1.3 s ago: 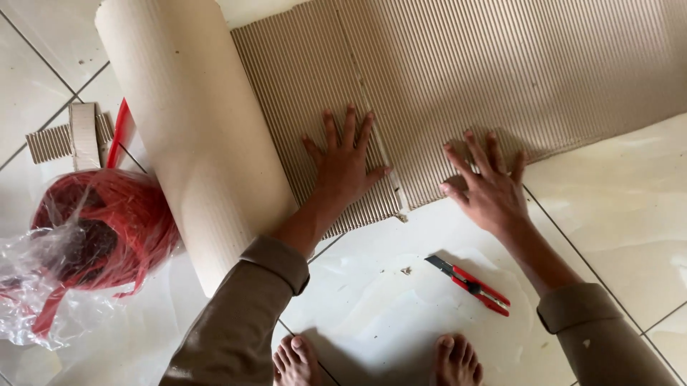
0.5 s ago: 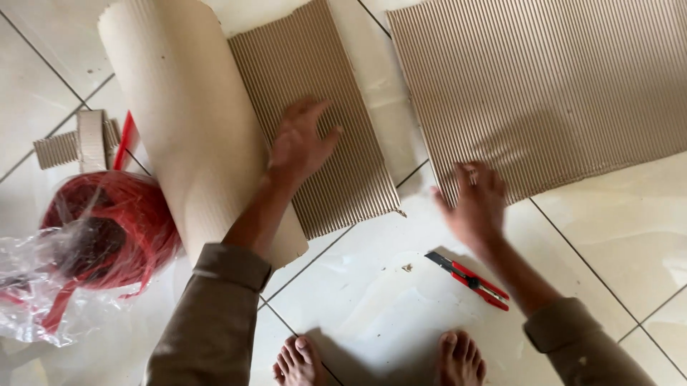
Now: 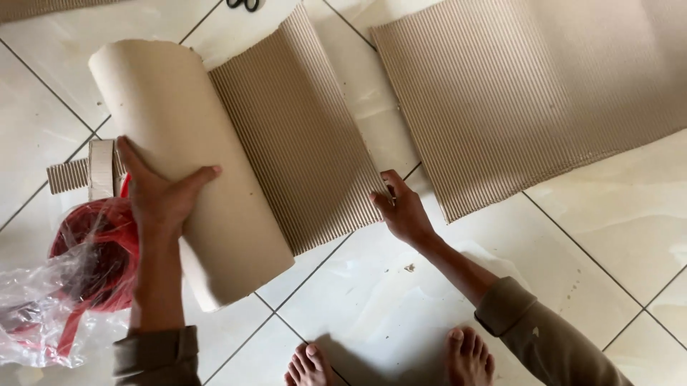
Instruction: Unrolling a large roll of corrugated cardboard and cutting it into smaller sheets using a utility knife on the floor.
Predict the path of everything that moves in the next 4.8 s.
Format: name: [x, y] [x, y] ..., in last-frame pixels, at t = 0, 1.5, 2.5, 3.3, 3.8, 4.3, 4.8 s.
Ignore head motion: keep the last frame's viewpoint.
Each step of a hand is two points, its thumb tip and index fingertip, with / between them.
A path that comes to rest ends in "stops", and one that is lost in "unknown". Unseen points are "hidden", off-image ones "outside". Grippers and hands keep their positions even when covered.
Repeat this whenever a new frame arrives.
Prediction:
large roll of corrugated cardboard: [191, 174] [278, 161] [262, 162] [232, 165] [245, 161] [305, 131] [345, 122]
corrugated cardboard sheet: [542, 86] [542, 86] [542, 86] outside outside outside outside
left hand: [214, 168]/[113, 140] [255, 173]/[236, 173] [328, 180]/[283, 129] [372, 232]/[363, 170] [373, 225]/[372, 159] [415, 203]/[419, 166] [425, 208]/[415, 163]
right hand: [372, 195]/[378, 191] [371, 209]/[361, 197] [447, 127]/[438, 129] [524, 204]/[550, 170] [591, 337]/[632, 326] [464, 180]/[475, 141] [493, 162]/[503, 124]

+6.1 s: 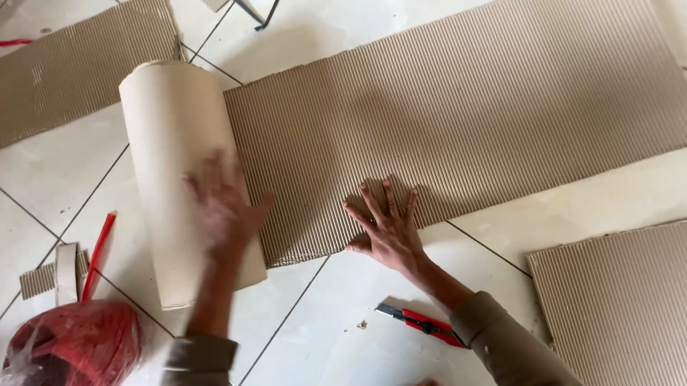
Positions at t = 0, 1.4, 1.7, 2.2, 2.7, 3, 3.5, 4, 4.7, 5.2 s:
large roll of corrugated cardboard: [193, 184] [77, 205] stops
corrugated cardboard sheet: [623, 311] [667, 322] outside [686, 295] [590, 213] [576, 201] [542, 123] [468, 136] [498, 111] [496, 109]
left hand: [271, 187]/[241, 151] [366, 256]/[338, 201] [457, 277]/[442, 231] [487, 205]/[472, 199] [518, 298]/[525, 237] [519, 295]/[557, 255] [497, 228]/[537, 184] [430, 220]/[450, 193] [444, 220]/[446, 187] [447, 220]/[445, 181]
right hand: [348, 247]/[344, 202] [522, 282]/[563, 263] [580, 289]/[589, 264] [644, 313]/outside outside [655, 292]/[672, 289] [604, 207]/[591, 209] [607, 194]/[620, 191] [625, 166]/[645, 159] [627, 157]/[659, 160]

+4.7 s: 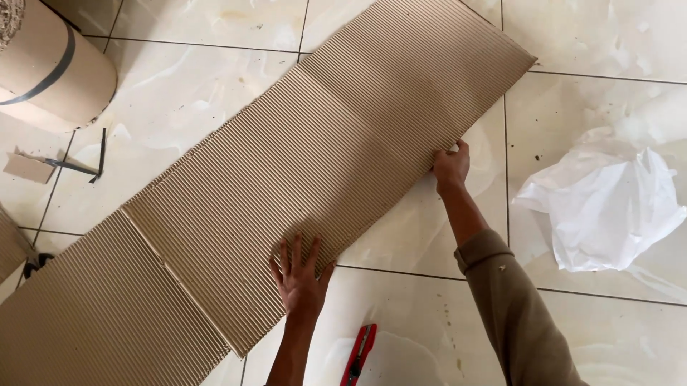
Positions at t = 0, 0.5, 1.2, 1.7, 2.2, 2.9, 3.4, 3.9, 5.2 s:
red utility knife: [357, 362] [357, 362] outside [316, 250] [310, 250] [287, 228] [252, 243] [239, 249] [130, 217]
left hand: [331, 264]/[316, 237] [336, 262]/[316, 231] [234, 291]/[198, 278] [232, 293]/[198, 277] [224, 287]/[193, 273] [221, 290]/[194, 275] [224, 289]/[198, 274] [225, 297]/[202, 278] [154, 244]/[136, 230]
right hand: [440, 152]/[453, 139] [433, 147]/[458, 138] [359, 385]/[350, 369] [321, 266]/[327, 250] [311, 264]/[320, 249] [290, 241]/[299, 228] [257, 255]/[261, 238] [246, 261]/[253, 248] [139, 232]/[124, 201]

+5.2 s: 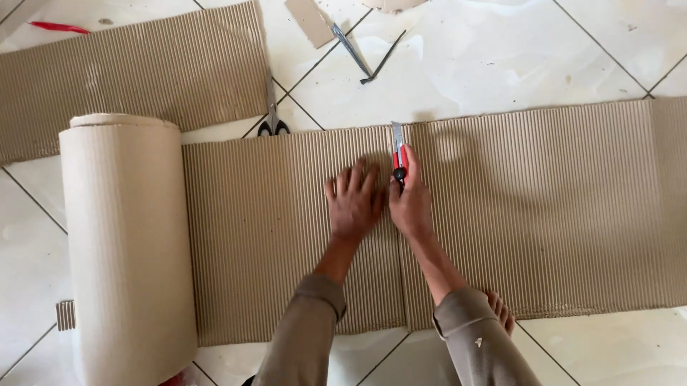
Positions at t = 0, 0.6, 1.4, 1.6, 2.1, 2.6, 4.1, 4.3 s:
red utility knife: [400, 163] [392, 154] [390, 153] [393, 161] [394, 182] [396, 203] [402, 273] [402, 273]
left hand: [382, 189]/[376, 165] [381, 162]/[379, 136] [376, 163]/[376, 135] [374, 162]/[377, 135] [372, 161]/[376, 136] [378, 174]/[377, 150] [384, 230]/[381, 204] [390, 276]/[386, 250]
right hand: [391, 179]/[406, 144] [389, 174]/[397, 139] [389, 175]/[393, 142] [391, 184]/[396, 150] [395, 210]/[399, 177] [397, 233]/[401, 199] [403, 309]/[408, 274] [399, 312]/[407, 274]

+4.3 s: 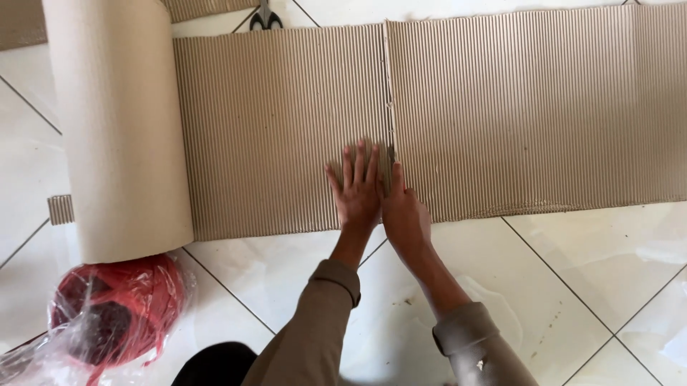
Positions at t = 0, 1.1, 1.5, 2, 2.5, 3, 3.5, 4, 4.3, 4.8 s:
red utility knife: [393, 166] [395, 200] [399, 232] [396, 240] [424, 275] [425, 270] [410, 250] [405, 251] [405, 254] [413, 268]
left hand: [381, 173]/[378, 145] [380, 203]/[378, 177] [379, 205]/[377, 177] [383, 206]/[387, 179] [386, 206]/[393, 185] [388, 224]/[390, 192] [388, 222]/[390, 191] [386, 223]/[390, 199] [386, 223]/[390, 199] [387, 231]/[394, 213]
right hand: [390, 204]/[398, 168] [394, 240]/[402, 205] [397, 272]/[405, 236] [395, 285]/[402, 248] [439, 288]/[412, 260] [434, 294]/[427, 270] [417, 282]/[412, 252] [402, 283]/[403, 253] [403, 288]/[404, 259] [415, 293]/[413, 265]

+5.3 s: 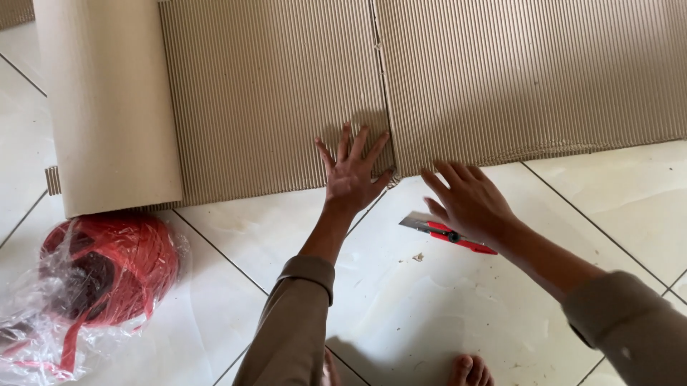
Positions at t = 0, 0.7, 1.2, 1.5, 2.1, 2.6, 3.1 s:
corrugated cardboard sheet: [547, 73] [549, 72] [579, 61] [587, 52] [611, 58] [643, 54] [639, 49]
corrugated cardboard sheet: hidden [398, 80] [421, 69] [419, 44] [451, 48] [444, 68] [445, 43]
left hand: [389, 172]/[390, 134] [395, 165]/[384, 131] [391, 143]/[384, 116] [389, 137]/[385, 112] [395, 127]/[381, 97] [424, 140]/[404, 118] [424, 113]/[405, 75]
right hand: [430, 202]/[419, 175] [433, 163]/[429, 130] [456, 163]/[470, 124] [414, 156]/[415, 109] [445, 148]/[447, 114] [483, 145]/[491, 133] [440, 149]/[430, 118]

